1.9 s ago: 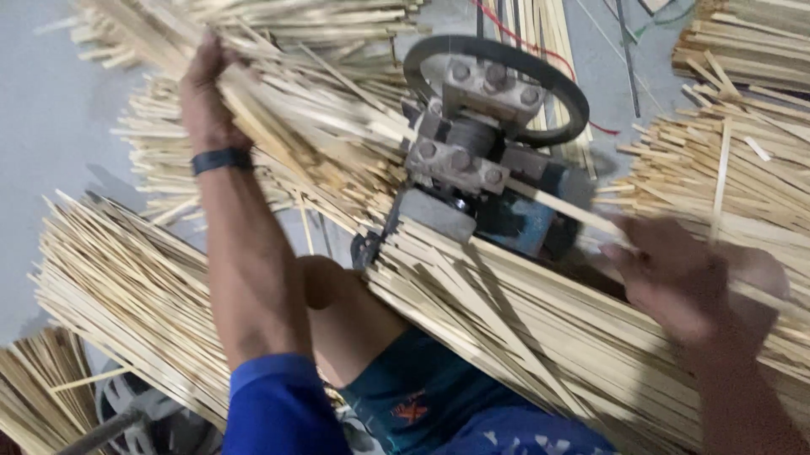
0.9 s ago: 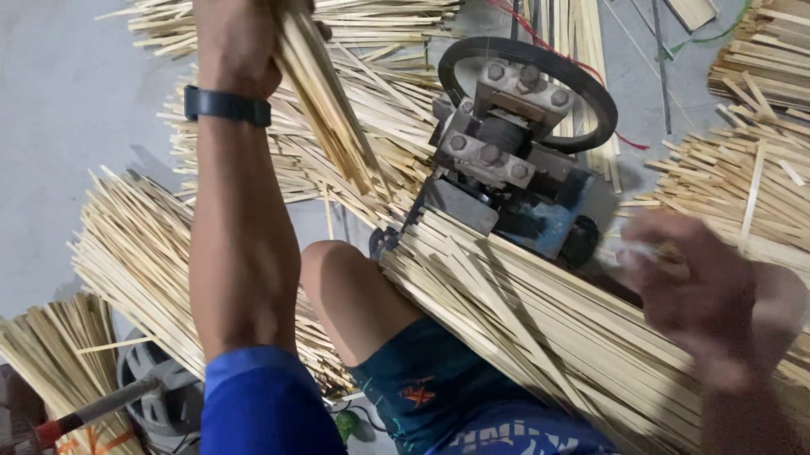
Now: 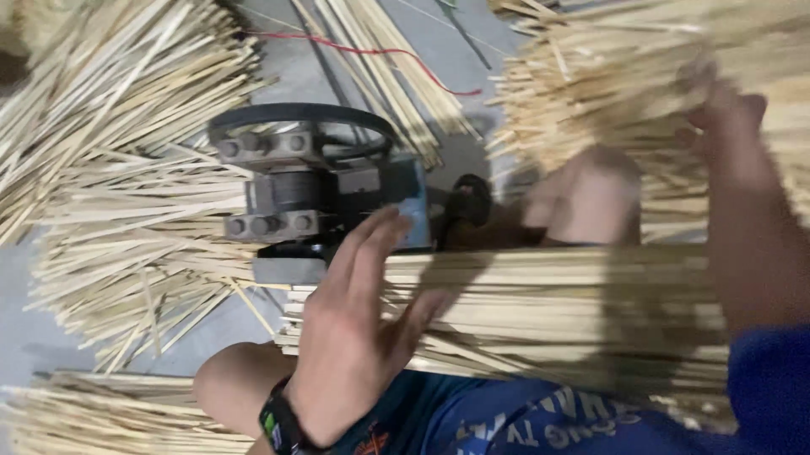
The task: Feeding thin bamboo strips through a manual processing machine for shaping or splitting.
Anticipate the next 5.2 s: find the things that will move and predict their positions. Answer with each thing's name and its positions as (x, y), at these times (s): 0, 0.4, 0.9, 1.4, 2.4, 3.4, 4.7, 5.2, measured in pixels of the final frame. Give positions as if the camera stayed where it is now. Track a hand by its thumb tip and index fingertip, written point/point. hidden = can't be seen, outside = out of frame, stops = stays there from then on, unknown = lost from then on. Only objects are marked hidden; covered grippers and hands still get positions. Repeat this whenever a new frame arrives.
large bundle of flat bamboo strips: (532, 316) (518, 315) (512, 308) (487, 295) (485, 311) stops
bunch of split bamboo strips: hidden hidden hidden hidden hidden (97, 205) (179, 185) (147, 186)
thin bamboo strip: hidden hidden hidden hidden hidden (583, 175) (162, 173) hidden
thin bamboo strip: hidden hidden hidden hidden hidden hidden (557, 206) (465, 188)
left hand: (443, 291)/(400, 220) (175, 242)/(162, 249) (425, 326)/(446, 285) (394, 318)/(383, 276) (175, 177)/(188, 179) (95, 218)/(109, 190) (182, 168)/(206, 158) (129, 174)/(161, 167)
right hand: (684, 76)/(716, 80) (496, 255)/(492, 246) (518, 294)/(508, 270) (484, 251)/(482, 219) (515, 196)/(507, 177) (668, 185)/(664, 191) (567, 223)/(562, 209) (505, 205)/(489, 195)

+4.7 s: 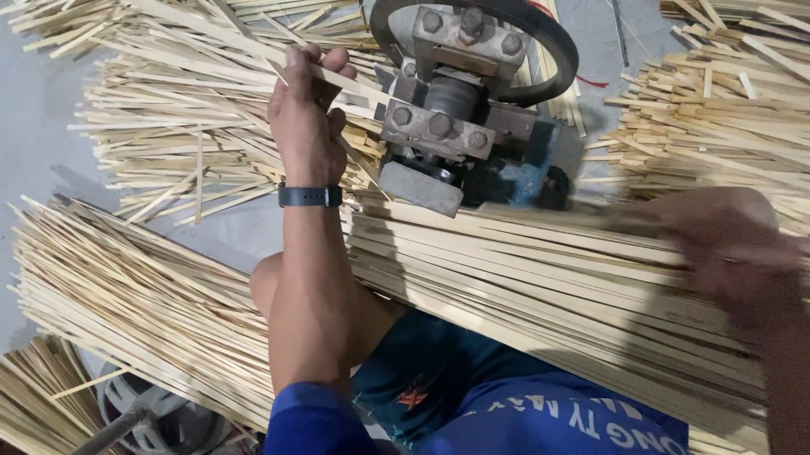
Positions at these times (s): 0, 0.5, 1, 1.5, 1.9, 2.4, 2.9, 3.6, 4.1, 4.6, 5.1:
bunch of split bamboo strips: (278, 73) (232, 65) (255, 79) (270, 80) (162, 42) (260, 96) (234, 81) (248, 100) (274, 86) (216, 85) (241, 89)
thin bamboo strip: (658, 225) (572, 177) (377, 111) (238, 55) hidden hidden hidden hidden hidden hidden hidden
thin bamboo strip: hidden hidden (580, 236) (657, 214) (538, 169) (340, 90) hidden hidden hidden hidden hidden
thin bamboo strip: hidden hidden hidden hidden hidden hidden (607, 250) (553, 158) (307, 71) hidden hidden
thin bamboo strip: hidden hidden hidden hidden hidden hidden hidden hidden hidden (607, 244) (630, 195)
left hand: (291, 54)/(314, 53) (220, 43)/(251, 49) (230, 39)/(273, 78) (238, 39)/(279, 55) (108, 13)/(132, 5) (254, 50)/(294, 61) (191, 32)/(236, 46) (268, 49)/(277, 59) (266, 31)/(293, 42) (170, 34)/(212, 46) (241, 32)/(261, 61)
right hand: (664, 246)/(662, 230) (608, 208)/(597, 192) (600, 253)/(607, 246) (670, 245)/(678, 233) (651, 225)/(662, 209) (617, 254)/(615, 244) (638, 262)/(639, 250) (631, 198)/(647, 170) (629, 250)/(634, 242) (665, 272)/(673, 257) (722, 268)/(707, 229)

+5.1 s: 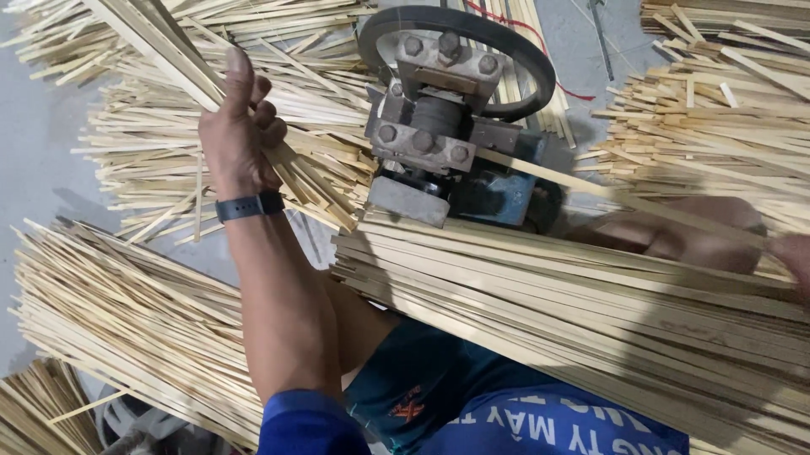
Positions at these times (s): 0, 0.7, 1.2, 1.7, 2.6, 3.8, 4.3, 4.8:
bunch of split bamboo strips: (234, 107) (265, 99) (219, 100) (230, 107) (252, 110) (246, 111) (268, 102) (242, 91)
thin bamboo strip: (620, 198) (310, 93) hidden hidden hidden hidden hidden hidden
thin bamboo strip: hidden hidden (587, 255) (572, 229) (544, 181) hidden hidden hidden
thin bamboo strip: hidden hidden hidden hidden (594, 251) (567, 183) (300, 89) (183, 49)
left hand: (233, 55)/(254, 81) (263, 53)/(286, 64) (184, 61)/(222, 72) (218, 52)/(249, 71) (264, 68)/(278, 82) (254, 61)/(265, 73) (267, 51)/(289, 68) (215, 42)/(249, 56)
right hand: (713, 268)/(696, 229) (608, 264)/(613, 251) (634, 285)/(638, 270) unknown

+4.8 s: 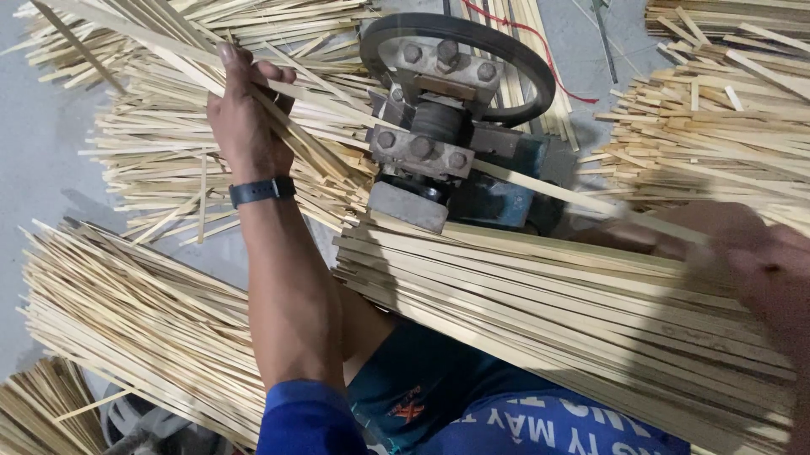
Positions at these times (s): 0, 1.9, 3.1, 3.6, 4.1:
bunch of split bamboo strips: (247, 95) (265, 108) (222, 113) (276, 110) (245, 110)
thin bamboo strip: hidden hidden (555, 178) (339, 113) (171, 71)
left hand: (220, 47)/(254, 60) (296, 80)/(285, 84) (202, 68)/(231, 84) (273, 59)/(290, 76) (224, 64)/(250, 70)

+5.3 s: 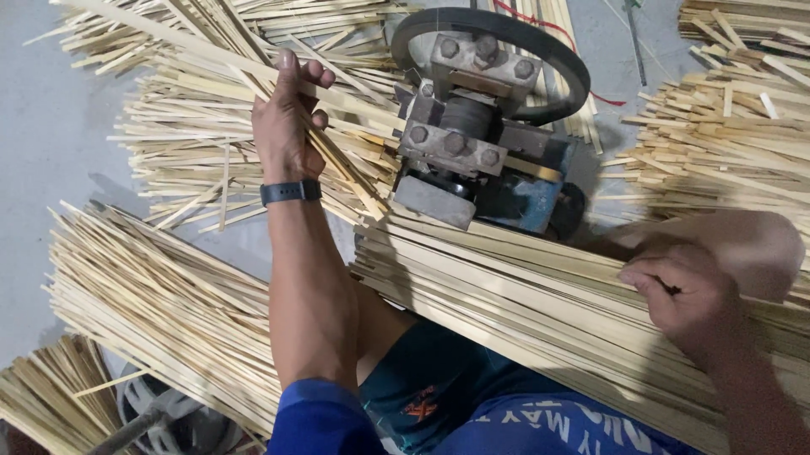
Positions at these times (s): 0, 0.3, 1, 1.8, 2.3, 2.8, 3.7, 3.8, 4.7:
bunch of split bamboo strips: (285, 101) (277, 96) (228, 127) (291, 120) (293, 79) (230, 131) (268, 110) (251, 101) (289, 115)
thin bamboo strip: (316, 92) (258, 66) hidden hidden hidden hidden hidden hidden hidden
thin bamboo strip: (595, 259) (612, 262) (550, 188) (255, 76) (312, 69) hidden hidden hidden hidden
thin bamboo strip: hidden hidden hidden (591, 267) (571, 222) (557, 188) (251, 76) hidden hidden
thin bamboo strip: hidden hidden hidden hidden hidden hidden (673, 238) (638, 219) (401, 118)
left hand: (284, 51)/(298, 67) (267, 47)/(284, 64) (193, 105)/(214, 114) (293, 70)/(313, 89) (277, 35)/(289, 56) (231, 91)/(238, 97) (255, 58)/(278, 64) (234, 55)/(257, 64) (299, 70)/(311, 79)
right hand: (628, 280)/(632, 270) (683, 286)/(689, 277) (621, 223)/(633, 206) (627, 289)/(632, 281) (722, 333)/(703, 315) (715, 256)/(721, 236) (801, 283)/(792, 296) (802, 272)/(796, 273) (687, 255)/(686, 243)

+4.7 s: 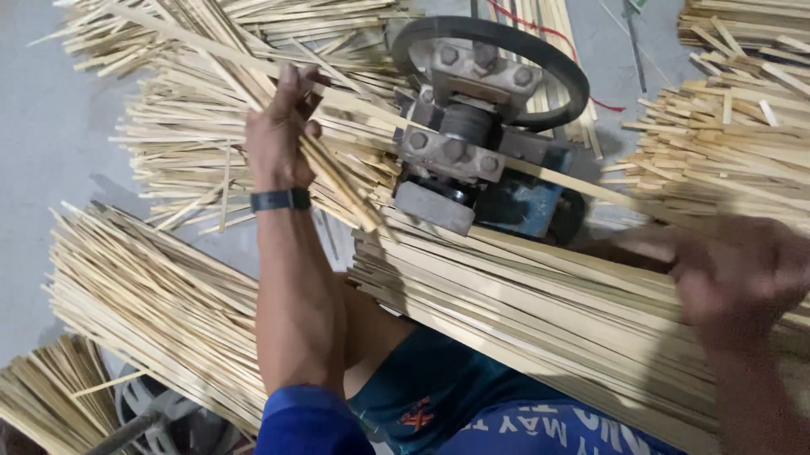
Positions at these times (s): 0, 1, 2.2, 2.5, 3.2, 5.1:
bunch of split bamboo strips: (278, 114) (226, 88) (207, 109) (242, 115) (296, 107) (263, 85)
thin bamboo strip: hidden hidden (646, 264) (650, 222) (374, 113) hidden
left hand: (288, 69)/(301, 78) (197, 36)/(231, 50) (187, 65)/(208, 81) (249, 69)/(254, 76) (303, 58)/(311, 64) (251, 37)/(263, 43)
right hand: (676, 255)/(675, 242) (678, 239)/(686, 223) (701, 294)/(692, 287) (713, 256)/(710, 246) (633, 274)/(632, 267) (752, 254)/(755, 241)

